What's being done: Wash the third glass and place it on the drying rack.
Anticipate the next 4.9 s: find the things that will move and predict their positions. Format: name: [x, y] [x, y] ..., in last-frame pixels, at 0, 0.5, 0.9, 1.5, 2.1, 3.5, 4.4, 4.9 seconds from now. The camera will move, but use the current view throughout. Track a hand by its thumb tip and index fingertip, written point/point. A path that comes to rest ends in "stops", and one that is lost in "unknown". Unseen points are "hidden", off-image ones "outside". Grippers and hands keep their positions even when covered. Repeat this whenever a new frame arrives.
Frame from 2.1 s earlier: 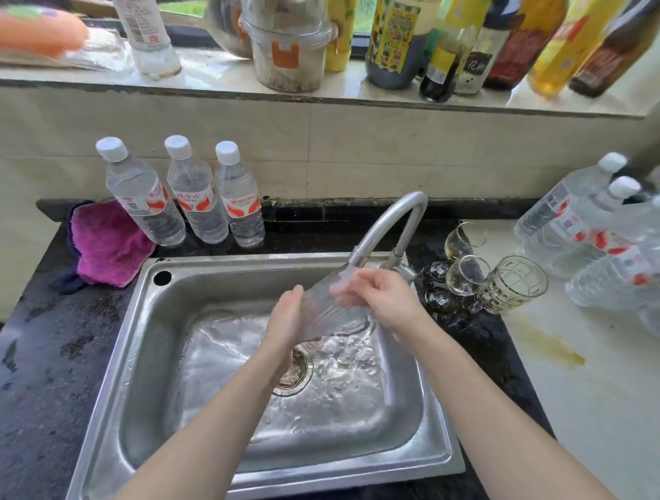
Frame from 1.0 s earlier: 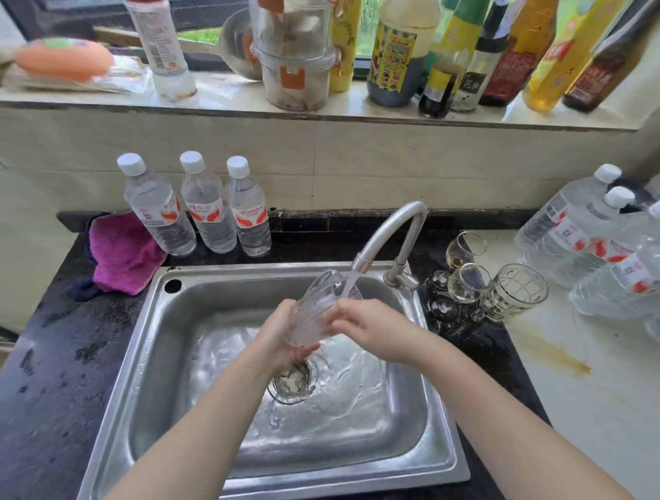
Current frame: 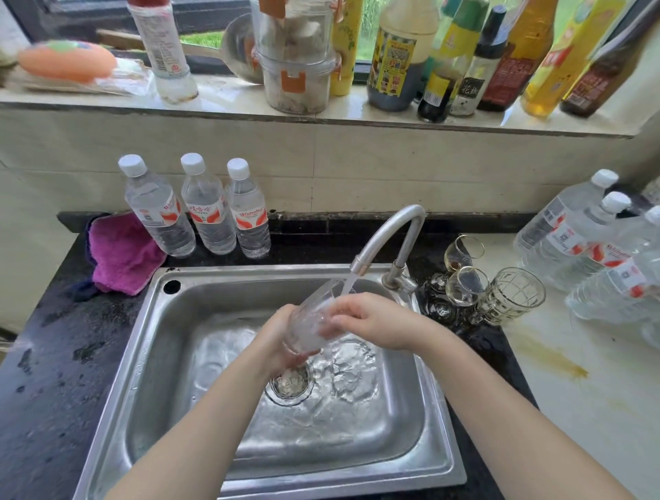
clear ribbed glass mug: [318, 315] [326, 307] [325, 311] [336, 317] [315, 345] [356, 317] [352, 300] [337, 288]
left hand: [314, 317]/[321, 321] [298, 299]/[319, 307] [302, 298]/[321, 308] [313, 307]/[329, 316] [291, 318]/[307, 331] [363, 282]/[351, 261] [336, 269]/[371, 289] [329, 270]/[341, 286]
right hand: [329, 316]/[323, 325] [337, 296]/[331, 304] [330, 295]/[324, 301] [337, 304]/[331, 316] [295, 347]/[282, 351] [374, 285]/[375, 303] [376, 279]/[362, 291] [346, 287]/[348, 280]

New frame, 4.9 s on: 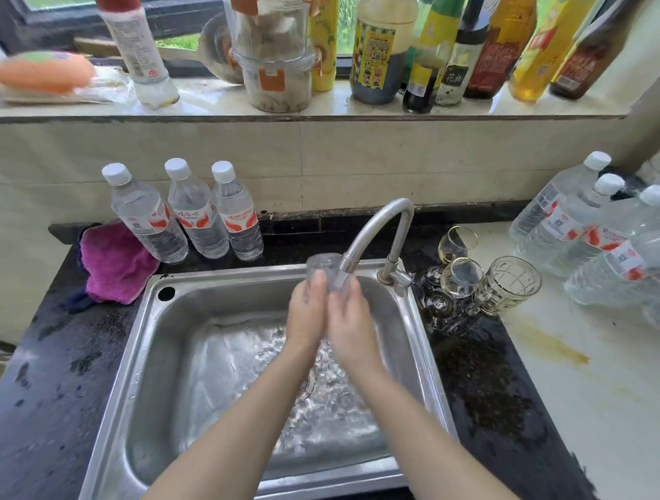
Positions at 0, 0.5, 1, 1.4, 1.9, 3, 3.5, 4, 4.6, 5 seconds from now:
clear ribbed glass mug: [328, 287] [325, 289] [348, 300] [356, 291] [350, 315] [350, 302] [348, 313] [342, 332] [349, 306] [343, 312]
left hand: [319, 269]/[333, 284] [323, 272]/[331, 280] [357, 274]/[348, 273] [364, 282]/[354, 266] [340, 265]/[351, 289] [337, 275]/[347, 274] [344, 281]/[354, 289] [352, 315]/[349, 291] [338, 278]/[344, 293] [323, 260]/[334, 292]
right hand: [336, 285]/[340, 277] [345, 270]/[331, 278] [356, 267]/[333, 283] [372, 258]/[341, 269] [358, 266]/[339, 290] [334, 292]/[356, 269] [355, 268]/[337, 267] [335, 288]/[327, 292] [373, 277]/[359, 284] [372, 298]/[345, 315]

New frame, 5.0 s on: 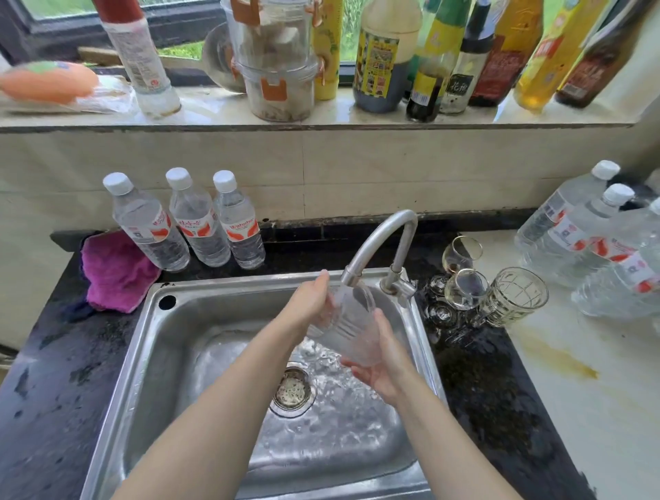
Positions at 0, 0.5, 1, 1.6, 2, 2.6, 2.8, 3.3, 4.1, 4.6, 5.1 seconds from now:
clear ribbed glass mug: [345, 325] [350, 338] [343, 348] [337, 328] [345, 335] [322, 311] [330, 327] [355, 328] outside hidden hidden
left hand: [325, 271]/[336, 304] [338, 295]/[358, 303] [343, 310]/[339, 293] [330, 309]/[341, 332] [338, 292]/[339, 303] [296, 257]/[308, 271] [316, 274]/[325, 291] [367, 312]/[364, 290] outside/[398, 485] outside unknown
right hand: [375, 311]/[347, 327] [370, 305]/[361, 313] [371, 324]/[368, 341] [344, 294]/[370, 327] [355, 296]/[373, 338] [334, 291]/[325, 307] [347, 302]/[335, 303] [367, 330]/[369, 354] outside unknown

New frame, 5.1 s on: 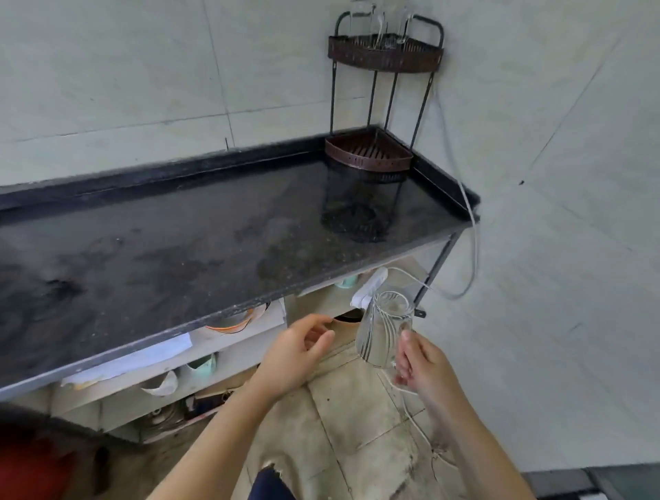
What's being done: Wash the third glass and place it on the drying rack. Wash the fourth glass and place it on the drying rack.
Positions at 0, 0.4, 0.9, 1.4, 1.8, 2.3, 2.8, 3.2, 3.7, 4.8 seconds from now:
clear ribbed glass mug: [385, 330] [400, 215] [429, 86] [413, 17] [409, 29] [420, 20] [420, 20] hidden hidden hidden
left hand: [331, 332]/[336, 322] [358, 225]/[362, 220] [389, 117]/[391, 114] [396, 64]/[392, 56] [396, 64]/[393, 56] [391, 78]/[390, 65] [327, 201]/[325, 191] [291, 316]/[289, 308] outside outside
right hand: [402, 329]/[404, 364] [414, 221]/[412, 242] [439, 90]/[442, 104] [419, 7]/[423, 20] [414, 21]/[416, 33] [418, 49]/[411, 47] [347, 184]/[342, 189] [301, 285]/[299, 294] outside outside

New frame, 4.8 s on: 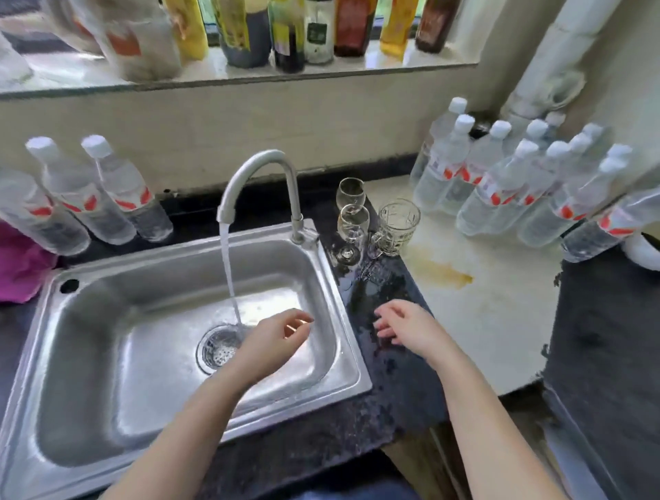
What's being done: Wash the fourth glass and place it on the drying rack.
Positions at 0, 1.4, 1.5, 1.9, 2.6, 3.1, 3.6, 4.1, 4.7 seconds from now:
grid-patterned glass mug: [394, 228] [233, 282] [226, 281] [215, 266] [218, 269] [215, 271] [215, 264] [215, 271] [226, 302]
left hand: [308, 324]/[315, 321] [203, 271]/[217, 276] [198, 270]/[205, 273] [180, 259]/[203, 256] [195, 265]/[217, 268] [204, 268]/[208, 274] [202, 261]/[221, 256] [204, 266]/[223, 272] [203, 287]/[219, 295]
right hand: [380, 307]/[372, 316] [253, 250]/[245, 255] [231, 247]/[224, 261] [229, 245]/[214, 249] [210, 248]/[205, 257] [206, 272]/[205, 278] [209, 236]/[214, 258] [217, 277]/[209, 276] [196, 299]/[186, 304]

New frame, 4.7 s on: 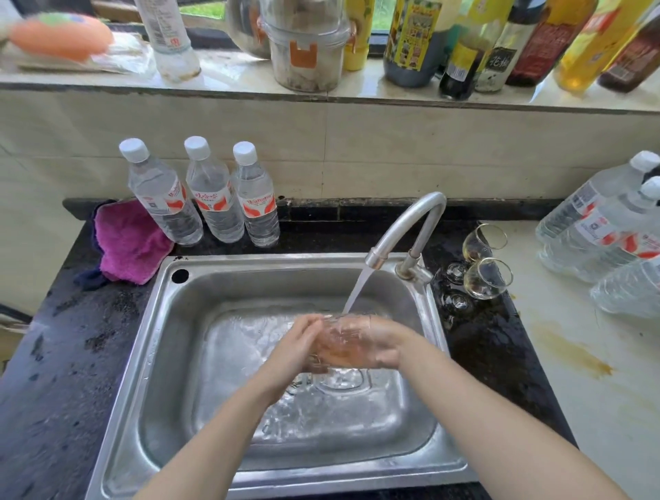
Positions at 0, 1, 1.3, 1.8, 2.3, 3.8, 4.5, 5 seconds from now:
grid-patterned glass mug: [342, 343] [323, 358] [318, 358] [331, 316] [342, 306] [339, 304] [330, 314] [333, 317]
left hand: [320, 319]/[330, 329] [309, 327]/[327, 342] [295, 318]/[306, 338] [296, 292]/[306, 294] [309, 286]/[329, 293] [308, 291]/[333, 322] [315, 305]/[334, 312] [313, 295]/[328, 306]
right hand: [316, 336]/[306, 339] [295, 365]/[287, 366] [308, 351]/[295, 346] [346, 295]/[333, 297] [355, 279]/[347, 293] [346, 313]/[340, 318] [355, 302]/[346, 310] [335, 313]/[319, 317]

